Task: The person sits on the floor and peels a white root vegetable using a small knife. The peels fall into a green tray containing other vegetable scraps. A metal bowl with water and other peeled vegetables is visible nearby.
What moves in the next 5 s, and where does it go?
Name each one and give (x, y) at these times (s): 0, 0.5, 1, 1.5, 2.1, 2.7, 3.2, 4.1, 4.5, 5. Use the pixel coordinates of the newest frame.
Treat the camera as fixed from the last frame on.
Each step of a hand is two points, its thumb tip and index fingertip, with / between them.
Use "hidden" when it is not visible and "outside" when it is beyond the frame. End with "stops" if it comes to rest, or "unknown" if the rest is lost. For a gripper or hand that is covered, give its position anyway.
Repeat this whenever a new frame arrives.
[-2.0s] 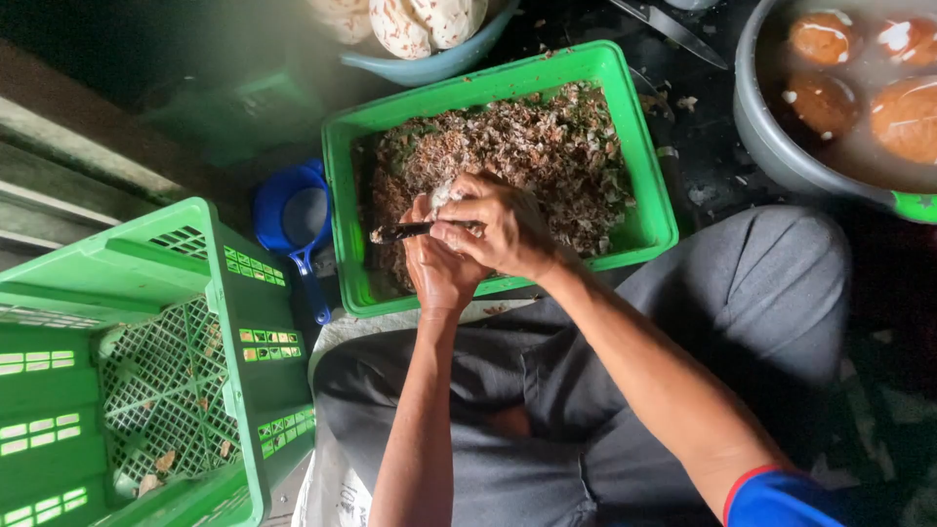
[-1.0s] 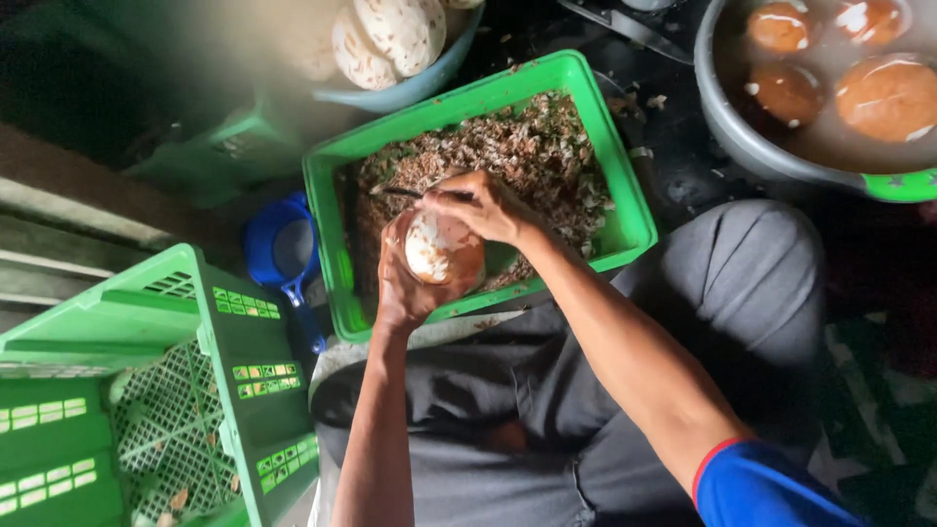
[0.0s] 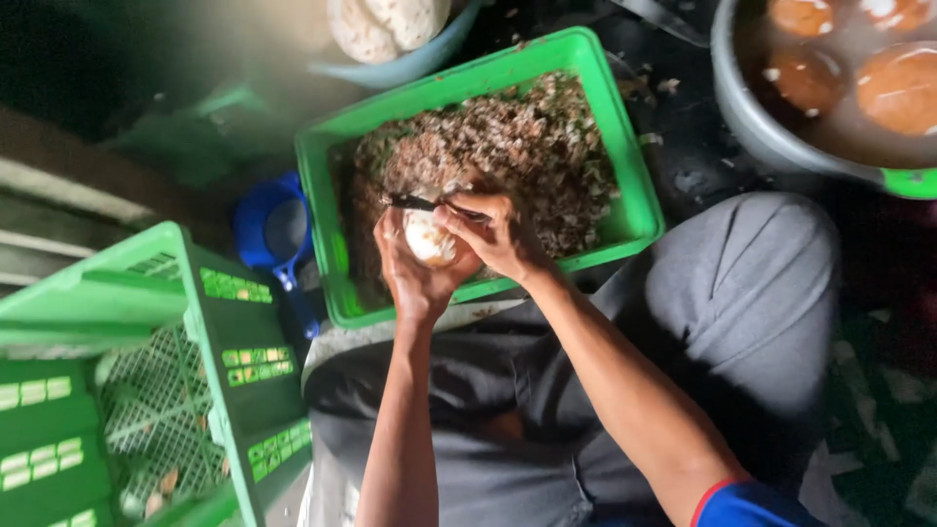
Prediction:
small dark peeling knife: (432, 206) (479, 173) (395, 225) (461, 178) (420, 210) (425, 183) (453, 165) (402, 195) (444, 188) (454, 188)
left hand: (476, 261)/(400, 202) (472, 271)/(378, 203) (478, 256)/(399, 207) (481, 258)/(399, 208) (484, 266)/(402, 216) (485, 262)/(400, 206) (489, 257)/(393, 211) (477, 254)/(407, 204) (482, 246)/(405, 205) (484, 242)/(400, 205)
right hand: (428, 215)/(431, 214) (488, 186)/(482, 184) (421, 229)/(419, 228) (476, 191)/(471, 194) (431, 214)/(435, 212) (434, 186)/(437, 194) (469, 207)/(468, 183) (431, 209)/(432, 208) (441, 210)/(451, 216) (447, 205)/(452, 197)

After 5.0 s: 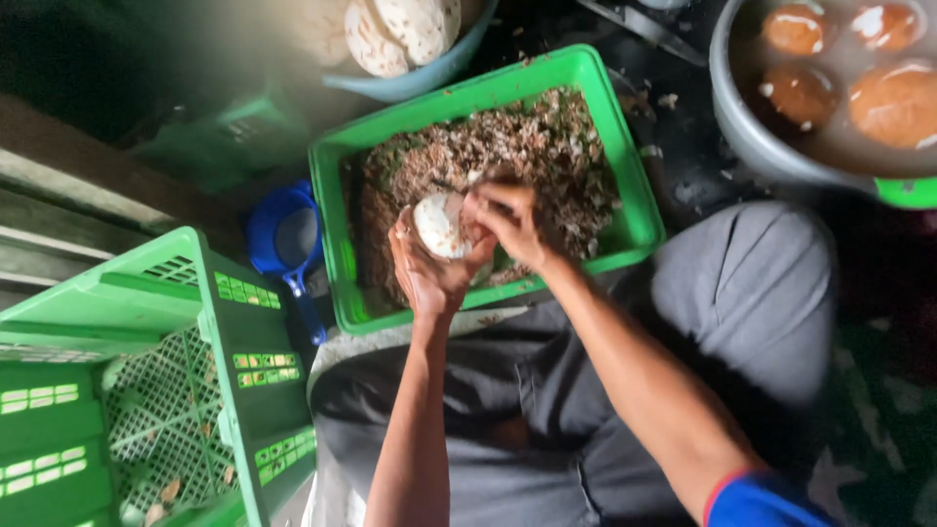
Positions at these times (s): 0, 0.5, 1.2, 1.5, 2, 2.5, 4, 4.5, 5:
round white vegetable with patchy brown skin: (448, 225) (453, 228) (450, 235) (446, 227) (452, 219) (462, 222) (456, 233) (465, 239) (462, 232)
small dark peeling knife: (466, 192) (447, 179) (421, 205) (405, 252) (425, 225) (457, 192) (461, 185) (487, 193) (520, 188)
left hand: (493, 244)/(413, 207) (494, 250)/(419, 205) (498, 262)/(420, 215) (473, 249)/(421, 217) (493, 248)/(434, 195) (504, 245)/(429, 194) (491, 266)/(423, 201) (502, 270)/(427, 213) (516, 247)/(414, 219)
right hand: (459, 208)/(463, 201) (445, 183)/(447, 197) (443, 209)/(441, 208) (428, 247)/(425, 246) (445, 231)/(445, 225) (463, 203)/(461, 206) (454, 197)/(454, 201) (495, 205)/(489, 212) (527, 198)/(522, 200)

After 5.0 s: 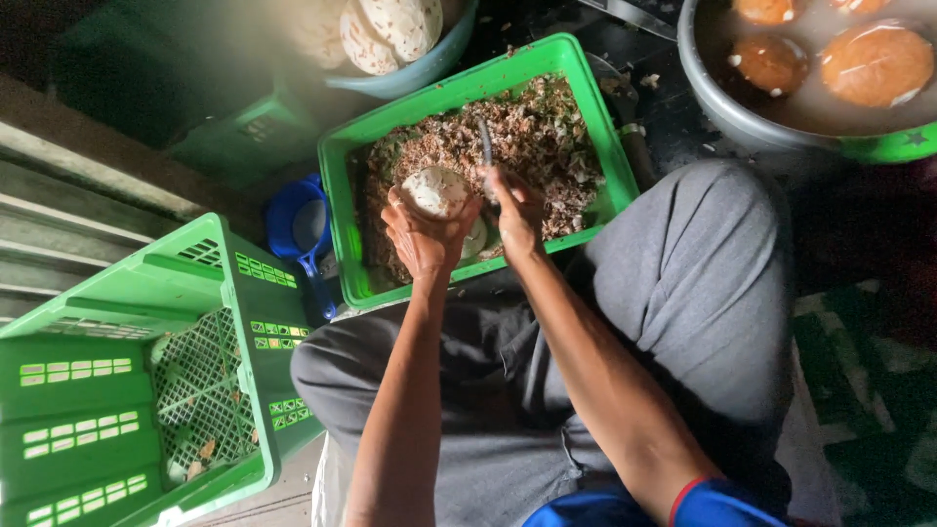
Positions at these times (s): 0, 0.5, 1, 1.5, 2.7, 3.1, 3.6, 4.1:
small dark peeling knife: (488, 155) (505, 145) (431, 156) (442, 147) (435, 139) (441, 163) (431, 156) (454, 152)
left hand: (484, 209)/(395, 190) (467, 217)/(422, 162) (470, 212)/(416, 173) (463, 206)/(400, 160) (472, 200)/(410, 166) (478, 209)/(410, 157) (478, 205)/(406, 156) (472, 207)/(401, 160)
right hand: (492, 164)/(492, 167) (506, 157)/(500, 167) (426, 162)/(428, 168) (437, 158)/(442, 156) (437, 146)/(438, 152) (443, 169)/(447, 172) (436, 163)/(439, 161) (448, 158)/(446, 169)

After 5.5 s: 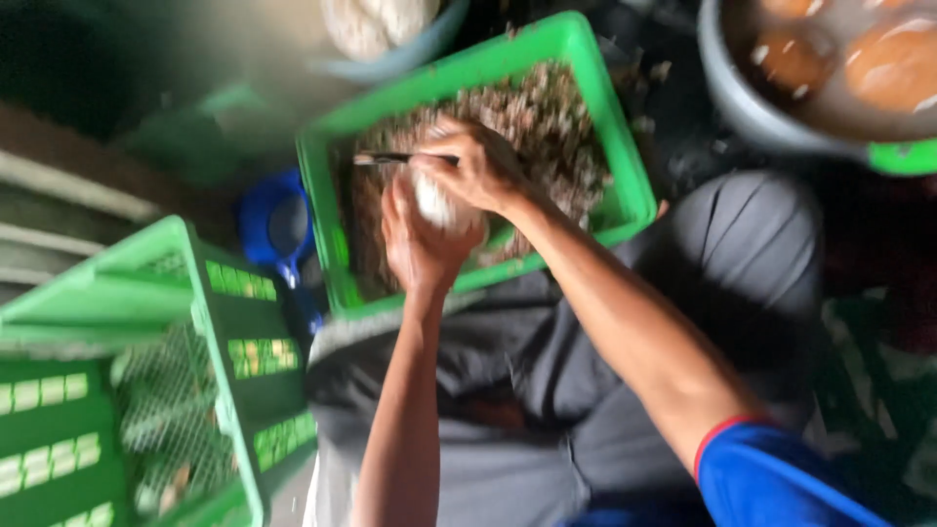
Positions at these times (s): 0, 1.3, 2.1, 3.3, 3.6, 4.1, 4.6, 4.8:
round white vegetable with patchy brown skin: (445, 195) (459, 213) (462, 212) (448, 202) (452, 200) (448, 207) (454, 195) (446, 198)
small dark peeling knife: (407, 158) (458, 162) (489, 179) (480, 152) (452, 165) (448, 171) (469, 138) (440, 166)
left hand: (479, 231)/(401, 179) (495, 231)/(417, 178) (507, 248)/(416, 173) (492, 241)/(408, 164) (492, 225)/(411, 178) (475, 221)/(401, 188) (490, 230)/(406, 182) (493, 229)/(406, 180)
right hand: (409, 159)/(416, 154) (455, 173)/(463, 153) (483, 177)/(482, 193) (486, 170)/(480, 181) (454, 185)/(455, 185) (449, 183)/(455, 186) (475, 160)/(475, 164) (446, 172)/(444, 167)

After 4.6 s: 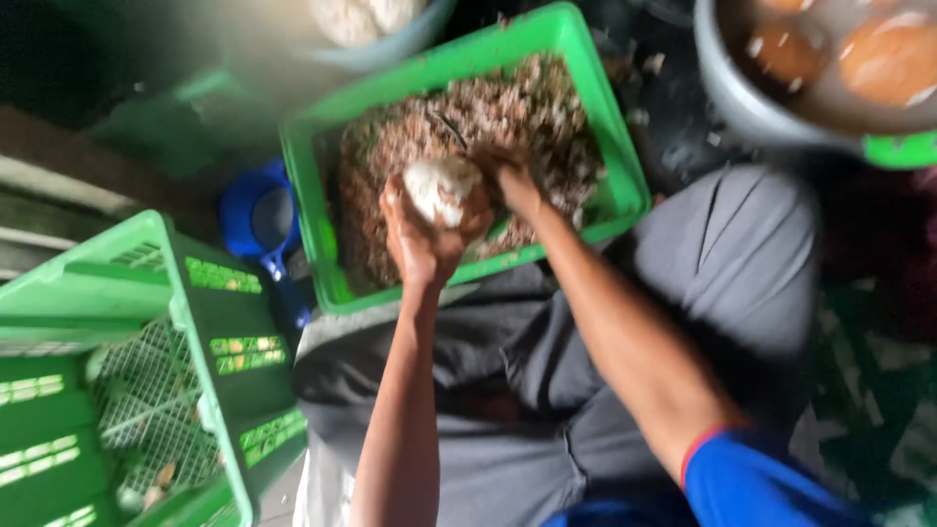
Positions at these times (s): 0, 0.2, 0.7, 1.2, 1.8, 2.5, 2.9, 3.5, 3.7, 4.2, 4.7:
round white vegetable with patchy brown skin: (445, 193) (437, 197) (435, 202) (428, 214) (422, 216) (428, 217) (433, 202) (431, 195) (438, 215) (433, 205) (439, 189)
small dark peeling knife: (458, 138) (431, 164) (442, 169) (445, 156) (378, 199) (448, 170) (406, 219) (415, 176) (442, 171) (442, 165) (471, 148)
left hand: (482, 229)/(396, 180) (485, 228)/(395, 178) (483, 224)/(392, 179) (473, 236)/(388, 184) (469, 237)/(394, 196) (474, 228)/(375, 190) (472, 232)/(399, 190) (474, 225)/(389, 185) (475, 227)/(394, 185) (474, 225)/(398, 191) (478, 221)/(395, 193)
right hand: (465, 159)/(464, 164) (437, 170)/(435, 165) (443, 164)/(445, 179) (461, 171)/(460, 174) (410, 212)/(410, 214) (467, 179)/(460, 172) (431, 214)/(434, 213) (432, 198)/(437, 196) (440, 165)/(440, 177) (441, 175)/(438, 176) (460, 161)/(462, 165)

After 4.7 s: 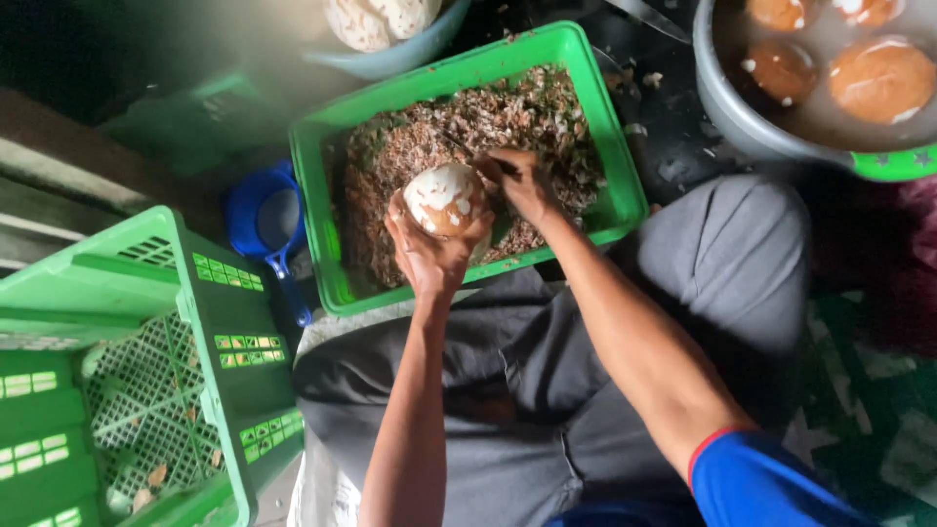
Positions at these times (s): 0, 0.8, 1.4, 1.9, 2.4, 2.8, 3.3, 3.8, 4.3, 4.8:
small dark peeling knife: (476, 162) (431, 197) (469, 148) (464, 166) (489, 173) (460, 200) (477, 178) (468, 164) (434, 177) (488, 176)
left hand: (482, 232)/(402, 204) (480, 232)/(408, 191) (490, 245)/(416, 182) (486, 243)/(417, 185) (491, 238)/(415, 184) (490, 237)/(415, 192) (494, 230)/(409, 197) (489, 248)/(423, 196) (486, 242)/(414, 188) (491, 247)/(415, 199)
right hand: (465, 174)/(467, 179) (448, 194)/(445, 192) (449, 173)/(452, 187) (454, 180)/(454, 178) (487, 171)/(484, 173) (466, 191)/(466, 196) (477, 189)/(475, 187) (458, 168)/(460, 167) (437, 193)/(434, 184) (469, 171)/(468, 169)

